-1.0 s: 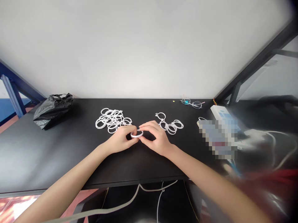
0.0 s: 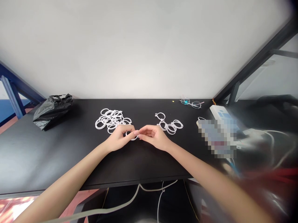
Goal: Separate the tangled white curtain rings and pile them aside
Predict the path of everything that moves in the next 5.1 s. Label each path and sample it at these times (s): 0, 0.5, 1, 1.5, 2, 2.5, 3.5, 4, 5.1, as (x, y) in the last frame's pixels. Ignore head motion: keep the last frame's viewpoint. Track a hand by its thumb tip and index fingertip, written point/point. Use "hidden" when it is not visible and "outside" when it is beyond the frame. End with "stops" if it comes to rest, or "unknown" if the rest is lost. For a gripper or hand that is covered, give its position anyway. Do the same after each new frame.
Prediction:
white curtain ring: (132, 135) (132, 132) (132, 133) (133, 133) (133, 133) (132, 133) (114, 119) hidden hidden
small tangle of white curtain rings: (169, 125) (169, 125) (169, 125) (169, 125) (169, 125) (169, 125) (169, 125) (169, 125) (160, 123)
left hand: (138, 131)/(132, 140) (139, 132)/(136, 135) (140, 132)/(137, 138) (140, 131)/(136, 139) (140, 132)/(136, 139) (139, 130)/(136, 139) (123, 118)/(119, 120) (133, 125)/(131, 128) (133, 127)/(132, 130)
right hand: (138, 138)/(137, 134) (138, 137)/(138, 137) (139, 136)/(141, 141) (140, 136)/(145, 142) (140, 137)/(145, 143) (141, 133)/(142, 137) (145, 129)/(144, 128) (145, 131)/(144, 124) (147, 125)/(149, 121)

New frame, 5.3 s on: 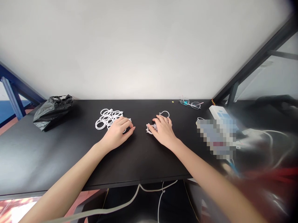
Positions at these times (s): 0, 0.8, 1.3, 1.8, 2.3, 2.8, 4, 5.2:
white curtain ring: hidden (154, 129) (153, 129) (154, 130) (144, 126) (136, 131) (141, 134) (142, 136)
small tangle of white curtain rings: (159, 125) (158, 123) (160, 122) (163, 123) stops
left hand: (133, 127)/(132, 130) (133, 127)/(132, 130) (133, 127)/(133, 130) (133, 127)/(133, 131) (144, 136)/(142, 117) (142, 132)/(144, 123) (145, 140)/(146, 129) (144, 140)/(146, 138)
right hand: (149, 125)/(152, 122) (155, 120)/(155, 119) (154, 123)/(153, 128) (153, 124)/(151, 125) (145, 128)/(142, 126) (143, 130)/(141, 128) (142, 134)/(144, 137) (146, 130)/(154, 137)

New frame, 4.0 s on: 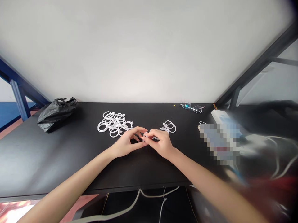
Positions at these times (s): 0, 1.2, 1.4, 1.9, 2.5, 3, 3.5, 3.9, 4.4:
white curtain ring: (142, 138) (143, 140) (144, 139) (114, 121) hidden hidden hidden hidden hidden
white curtain ring: hidden hidden hidden hidden (154, 135) (149, 132) (150, 130) (149, 131) (144, 135)
left hand: (147, 144)/(148, 133) (146, 144)/(148, 142) (146, 144)/(149, 140) (126, 122)/(124, 117) (121, 122)/(117, 117) (122, 122)/(118, 115) (126, 122)/(126, 117) (139, 136)/(143, 132) (143, 141)/(142, 136)
right hand: (144, 138)/(146, 140) (149, 134)/(156, 141) (148, 133)/(156, 141) (150, 132)/(158, 140) (153, 128)/(160, 135) (151, 130)/(152, 133) (148, 135)/(148, 134) (147, 133)/(146, 131) (144, 138)/(145, 133)

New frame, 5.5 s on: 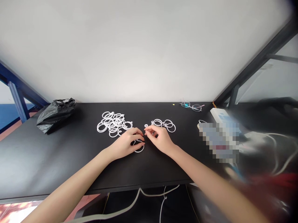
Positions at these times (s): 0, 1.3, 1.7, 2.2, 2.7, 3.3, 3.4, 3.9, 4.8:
white curtain ring: (139, 146) (139, 145) (137, 143) (135, 143) (138, 138) (134, 134) (134, 134) (136, 132) (139, 132)
left hand: (143, 143)/(145, 143) (147, 150)/(149, 146) (143, 142)/(145, 145) (135, 140)/(141, 144) (137, 136)/(140, 137) (138, 129)/(138, 129) (138, 129)/(138, 129) (137, 126)/(139, 136) (139, 128)/(146, 133)
right hand: (147, 132)/(144, 132) (147, 132)/(145, 135) (147, 133)/(145, 135) (147, 133)/(145, 135) (147, 132)/(145, 134) (139, 147)/(140, 127) (139, 147)/(141, 126) (140, 145)/(140, 130) (143, 136)/(142, 132)

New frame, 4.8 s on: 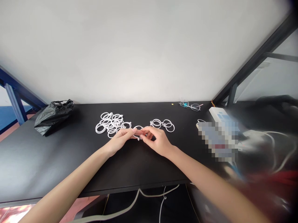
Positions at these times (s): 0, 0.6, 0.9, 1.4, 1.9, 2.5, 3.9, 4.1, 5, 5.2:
left hand: (138, 129)/(144, 133) (139, 131)/(143, 134) (136, 128)/(142, 131) (136, 129)/(141, 131) (136, 127)/(140, 131) (138, 129)/(141, 128) (139, 130)/(142, 132) (139, 130)/(142, 132) (135, 126)/(140, 130) (135, 127)/(140, 129)

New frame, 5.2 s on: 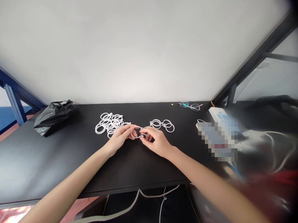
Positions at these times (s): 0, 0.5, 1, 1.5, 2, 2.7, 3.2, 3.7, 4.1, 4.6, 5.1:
left hand: (134, 127)/(139, 129) (137, 128)/(140, 129) (134, 125)/(137, 132) (134, 126)/(136, 133) (135, 126)/(136, 133) (134, 125)/(136, 132) (137, 132)/(139, 131) (137, 129)/(136, 137) (139, 131)/(142, 129) (141, 137)/(143, 132) (140, 136)/(143, 134)
right hand: (142, 138)/(140, 135) (142, 138)/(140, 136) (141, 139)/(140, 137) (141, 139)/(140, 137) (141, 139)/(140, 138) (142, 139)/(140, 138) (141, 140)/(138, 141) (143, 131)/(142, 131) (145, 133)/(147, 137) (145, 133)/(152, 139) (145, 133)/(152, 141)

